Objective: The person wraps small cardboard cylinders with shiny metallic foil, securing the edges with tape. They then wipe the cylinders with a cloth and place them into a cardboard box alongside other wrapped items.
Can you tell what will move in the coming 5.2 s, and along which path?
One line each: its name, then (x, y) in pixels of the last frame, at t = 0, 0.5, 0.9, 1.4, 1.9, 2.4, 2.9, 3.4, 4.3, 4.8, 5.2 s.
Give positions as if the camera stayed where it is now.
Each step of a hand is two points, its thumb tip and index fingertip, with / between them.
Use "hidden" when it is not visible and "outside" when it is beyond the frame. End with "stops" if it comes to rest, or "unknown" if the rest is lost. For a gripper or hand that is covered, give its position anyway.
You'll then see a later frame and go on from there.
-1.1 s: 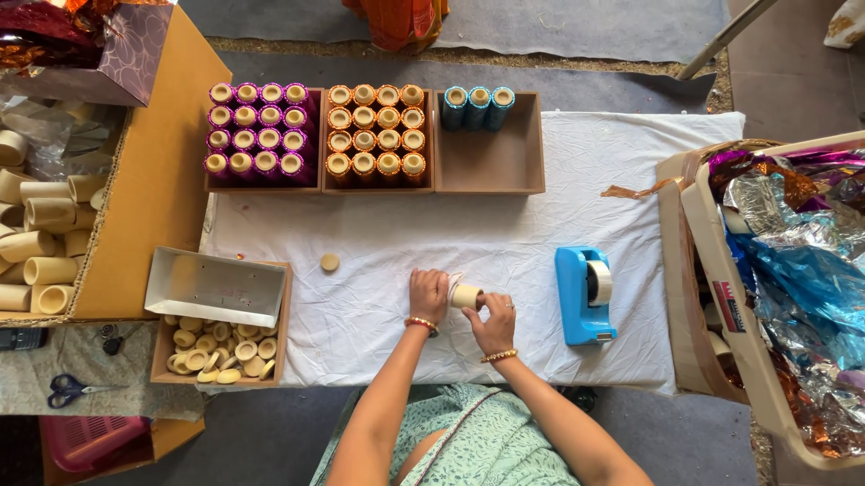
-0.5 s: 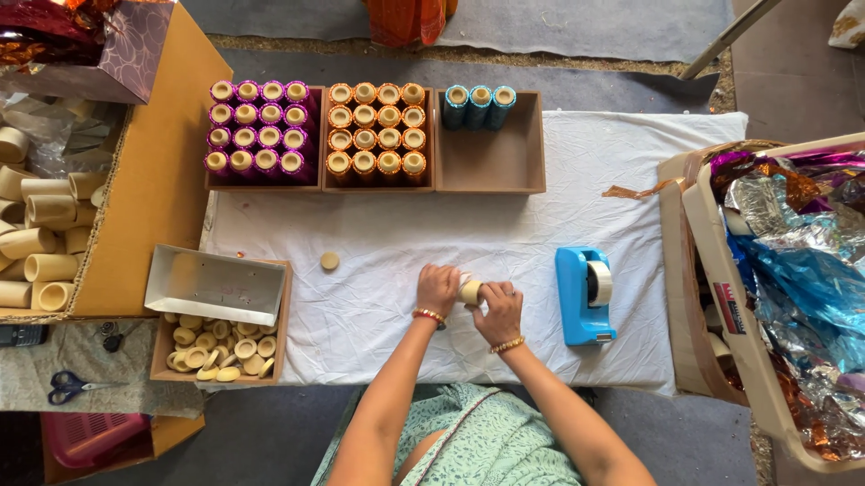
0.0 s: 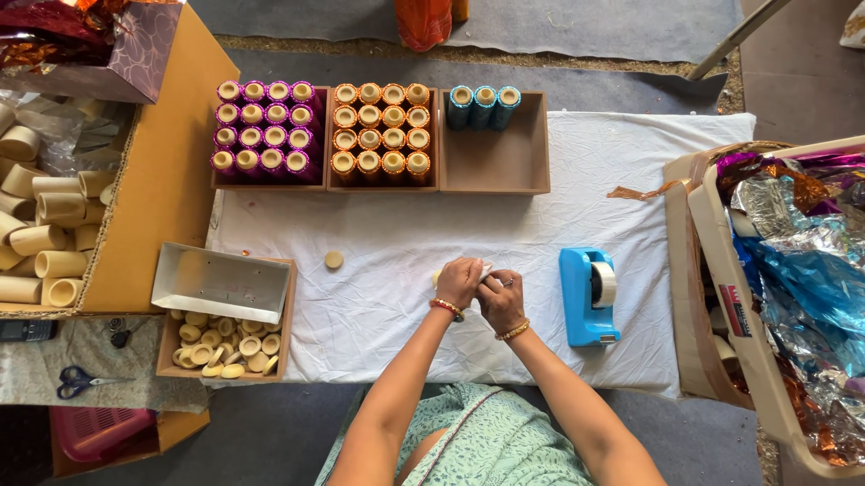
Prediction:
beige cardboard cylinder: (457, 279) (477, 280) (472, 271) (480, 277) (461, 273) (467, 281) (463, 271) (468, 267) (455, 270) stops
small white wiping cloth: (482, 271) (470, 277) (445, 273) (477, 271) (487, 273) (452, 270) (436, 278) (466, 252) (448, 271) (443, 283) (452, 278)
left hand: (478, 260)/(478, 271) (472, 266)/(473, 272) (449, 279)/(445, 263) (470, 260)/(471, 264) (478, 262)/(480, 269) (441, 263)/(449, 274) (429, 267)/(433, 279) (461, 255)/(457, 251) (432, 286)/(447, 282) (439, 279)/(435, 277) (451, 287)/(453, 277)
right hand: (474, 292)/(476, 288) (474, 295)/(483, 291) (475, 284)/(486, 280) (475, 289)/(479, 287) (476, 289)/(475, 284) (459, 291)/(475, 286) (456, 279)/(468, 254) (454, 271)/(458, 258) (452, 271)/(450, 257) stops

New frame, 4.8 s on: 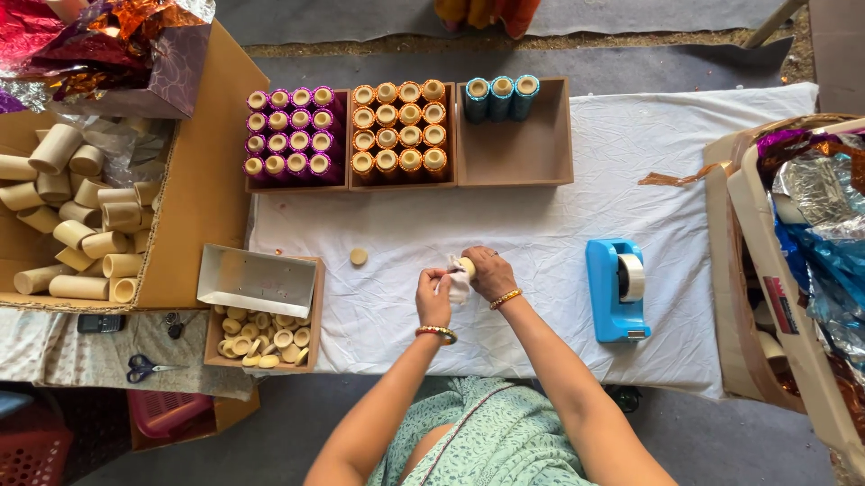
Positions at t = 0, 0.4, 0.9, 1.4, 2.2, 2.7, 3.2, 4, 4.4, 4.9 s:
beige cardboard cylinder: (466, 266) (469, 272) (462, 279) (463, 275) (458, 274) (465, 270) (459, 271) (459, 275) (454, 285) (460, 271)
small white wiping cloth: (457, 281) (463, 276) (453, 285) (454, 281) (428, 279) (456, 283) (449, 279) (447, 280) (447, 300) (450, 281)
left hand: (453, 277)/(449, 274) (463, 285)/(463, 275) (457, 293)/(455, 288) (450, 287)/(449, 280) (438, 280)/(432, 281) (456, 282)/(453, 272) (449, 289)/(453, 276) (437, 292)/(442, 285) (449, 302)/(448, 294) (452, 280)/(445, 274)

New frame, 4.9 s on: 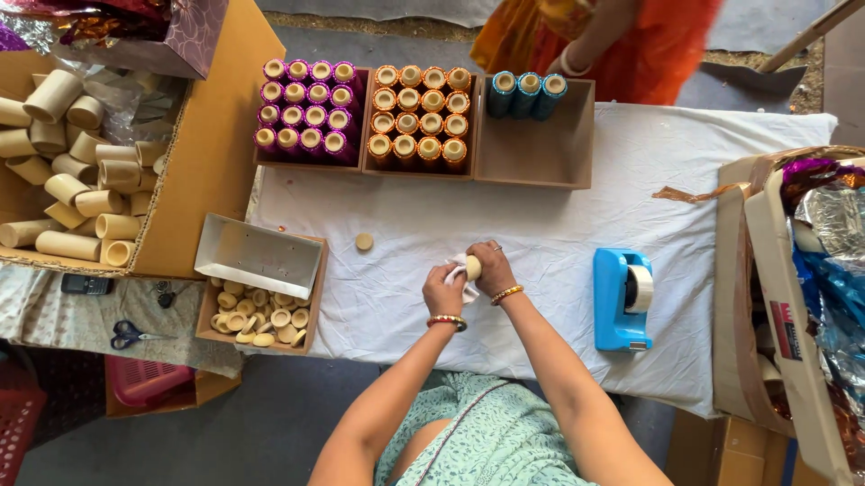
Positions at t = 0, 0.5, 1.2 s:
small white wiping cloth: (461, 275) (457, 275) (430, 286)
left hand: (463, 275)/(456, 269) (460, 291)/(457, 288) (426, 287)/(425, 272)
right hand: (474, 266)/(469, 256) (475, 268)/(468, 259) (477, 259)/(494, 238)

